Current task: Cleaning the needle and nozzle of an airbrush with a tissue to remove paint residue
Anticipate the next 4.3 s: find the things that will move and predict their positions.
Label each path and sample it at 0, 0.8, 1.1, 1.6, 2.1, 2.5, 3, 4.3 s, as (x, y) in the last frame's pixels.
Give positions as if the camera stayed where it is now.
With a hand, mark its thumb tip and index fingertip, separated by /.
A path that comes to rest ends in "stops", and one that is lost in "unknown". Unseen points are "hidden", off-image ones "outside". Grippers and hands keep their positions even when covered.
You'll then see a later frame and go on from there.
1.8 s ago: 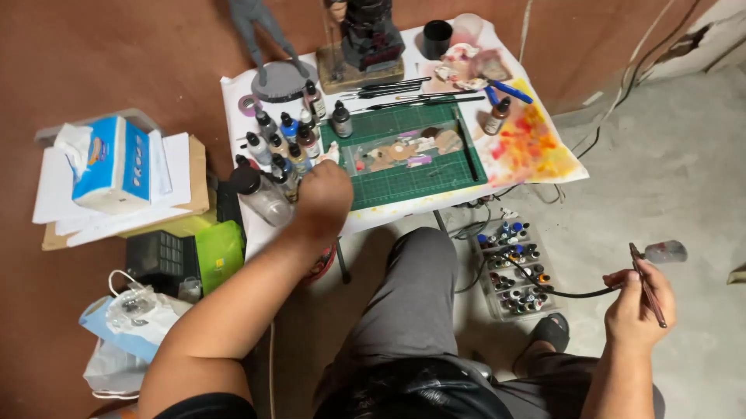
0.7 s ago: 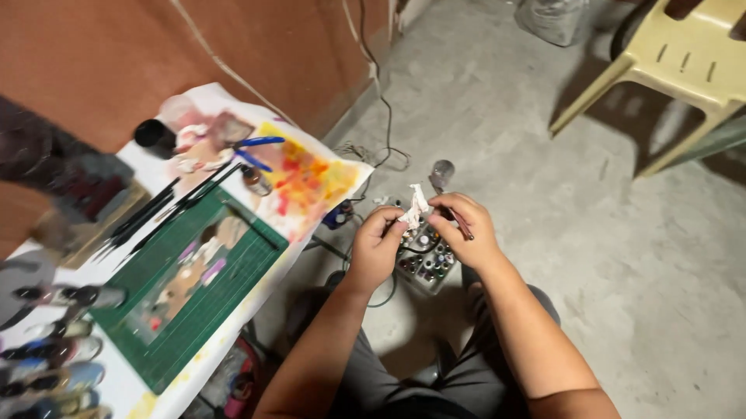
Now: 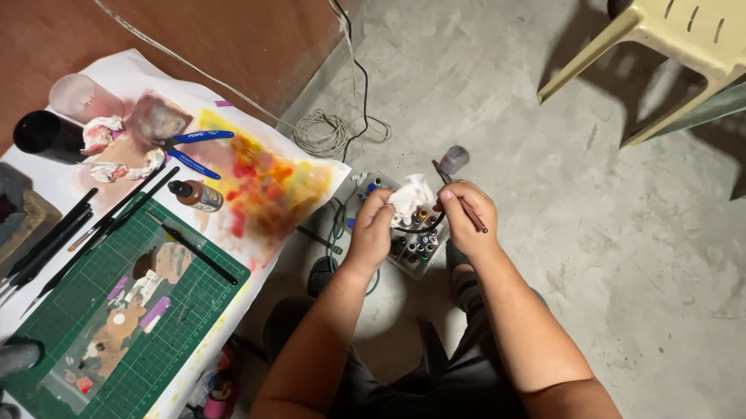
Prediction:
airbrush with red handle and paint cup: (456, 191) (432, 205) (430, 209) (446, 193) (435, 198) (434, 207) (433, 200) (449, 198)
crumpled paint-stained tissue: (409, 199) (403, 208) (409, 198) (392, 191) (413, 209) (409, 223) (408, 216) (396, 195)
left hand: (389, 205)/(402, 201) (384, 210)/(398, 203) (413, 205)/(406, 209) (386, 188)/(390, 179) (408, 204)/(412, 202) (413, 203)/(416, 205) (410, 208)/(412, 206) (395, 189)/(400, 185)
right hand: (443, 190)/(437, 198) (415, 205)/(414, 205) (409, 206)/(411, 203) (432, 198)/(425, 192) (415, 199)/(416, 198) (417, 203)/(410, 202) (418, 203)/(415, 206) (449, 203)/(448, 186)

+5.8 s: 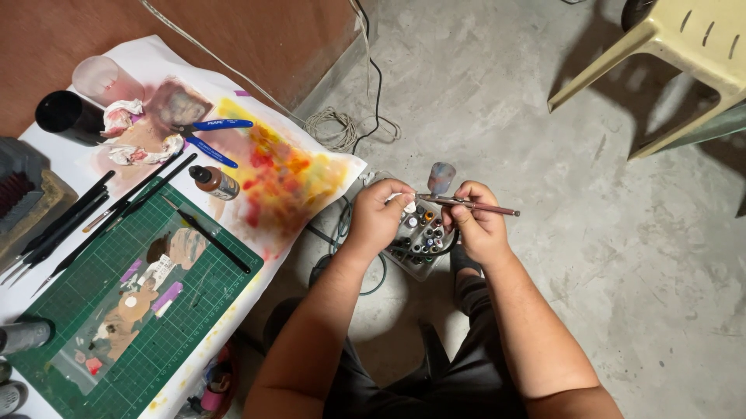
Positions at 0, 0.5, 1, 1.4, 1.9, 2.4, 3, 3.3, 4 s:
left hand: (412, 194)/(414, 191) (412, 192)/(411, 186) (413, 197)/(414, 193) (417, 196)/(415, 191) (408, 190)/(411, 185) (402, 187)/(402, 185) (394, 195)/(405, 186) (398, 190)/(408, 183) (400, 189)/(409, 182)

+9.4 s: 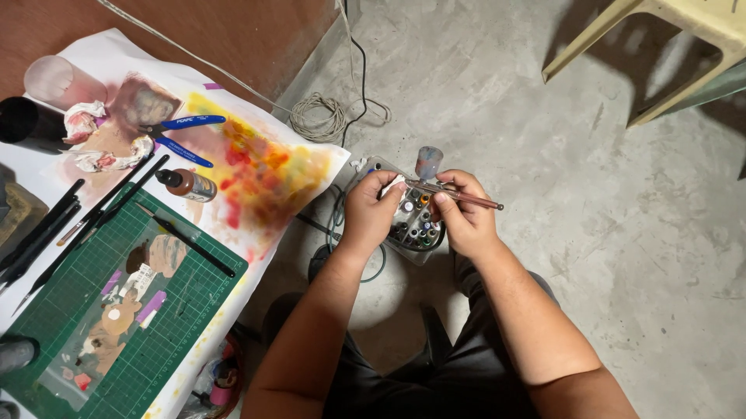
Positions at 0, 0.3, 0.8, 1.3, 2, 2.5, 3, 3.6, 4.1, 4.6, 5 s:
airbrush with red handle and paint cup: (444, 191) (445, 193) (444, 194) (447, 193) (446, 194) (450, 199) (455, 209) (454, 201) (455, 199) (455, 198) (449, 200)
crumpled paint-stained tissue: (394, 184) (394, 191) (393, 192) (394, 189) (390, 192) (399, 202) (397, 219) (399, 206) stops
left hand: (401, 186)/(400, 175) (399, 188)/(402, 180) (396, 188)/(393, 182) (408, 192)/(397, 181) (397, 193)/(395, 185) (402, 207)/(399, 195) (408, 222)/(401, 215) (408, 213)/(399, 202) (410, 205)/(407, 204) (404, 202)/(410, 201) (407, 209)/(400, 200)
right hand: (440, 194)/(439, 179) (440, 197)/(438, 181) (439, 198)/(440, 186) (442, 196)/(444, 184) (440, 198)/(443, 186) (447, 205)/(447, 192) (450, 216)/(447, 206) (451, 207)/(450, 193) (453, 204)/(451, 192) (452, 204)/(450, 191) (445, 205)/(445, 194)

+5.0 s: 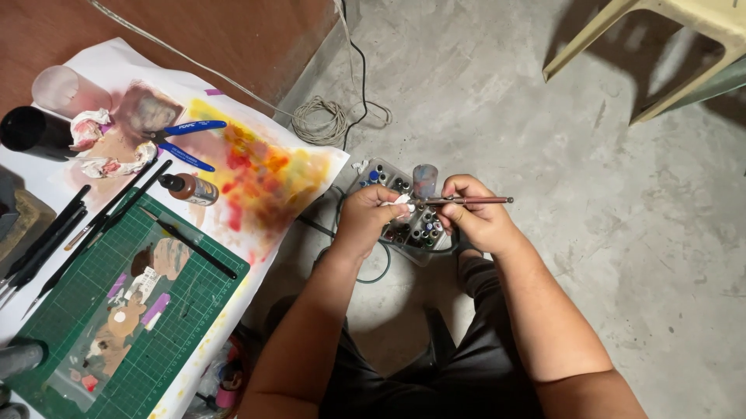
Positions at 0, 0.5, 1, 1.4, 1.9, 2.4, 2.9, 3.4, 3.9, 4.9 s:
airbrush with red handle and paint cup: (449, 200) (457, 196) (462, 202) (459, 204) (503, 173) (544, 156) (542, 155) (500, 157) (463, 173) (463, 171)
crumpled paint-stained tissue: (401, 204) (399, 195) (392, 195) (386, 190) (389, 189) (393, 194) (394, 194) (398, 189) (397, 183) (64, 104)
left hand: (407, 209)/(400, 200) (402, 193)/(401, 185) (399, 193)/(396, 187) (393, 187)/(389, 183) (394, 187)/(391, 181) (398, 193)/(395, 186) (401, 193)/(398, 185) (402, 191)/(398, 183) (392, 184)/(397, 171) (54, 137)/(50, 100)
right hand: (445, 205)/(445, 194) (454, 201)/(453, 183) (451, 204)/(449, 195) (444, 207)/(443, 199) (509, 169)/(500, 164) (539, 155)/(533, 169) (539, 153)/(531, 167) (512, 159)/(500, 151) (453, 176)/(458, 161) (453, 171)/(458, 160)

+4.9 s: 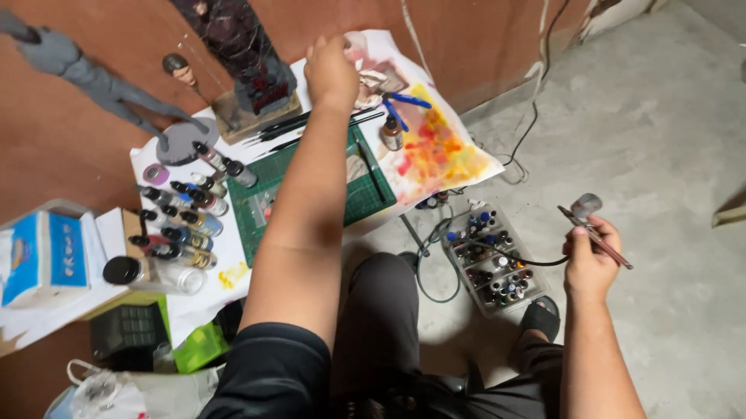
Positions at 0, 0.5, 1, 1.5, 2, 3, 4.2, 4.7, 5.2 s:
airbrush with red handle and paint cup: (591, 233) (593, 252) (596, 272) (598, 291) (598, 277) (535, 320) (550, 297) (537, 307) (538, 317)
crumpled paint-stained tissue: (353, 51) (362, 76) stops
clean white tissue sheet: hidden outside outside outside (97, 269) (497, 353) (515, 333) (498, 329) (483, 337)
left hand: (336, 66)/(347, 46) (329, 389)/(355, 347) outside outside unknown
right hand: (581, 228)/(591, 222) (597, 237)/(584, 232) (588, 256)/(575, 251) (590, 291)/(589, 276) (587, 274)/(589, 262) (511, 310)/(516, 304) (527, 294)/(535, 292) (515, 298)/(516, 299) (511, 309)/(513, 308)

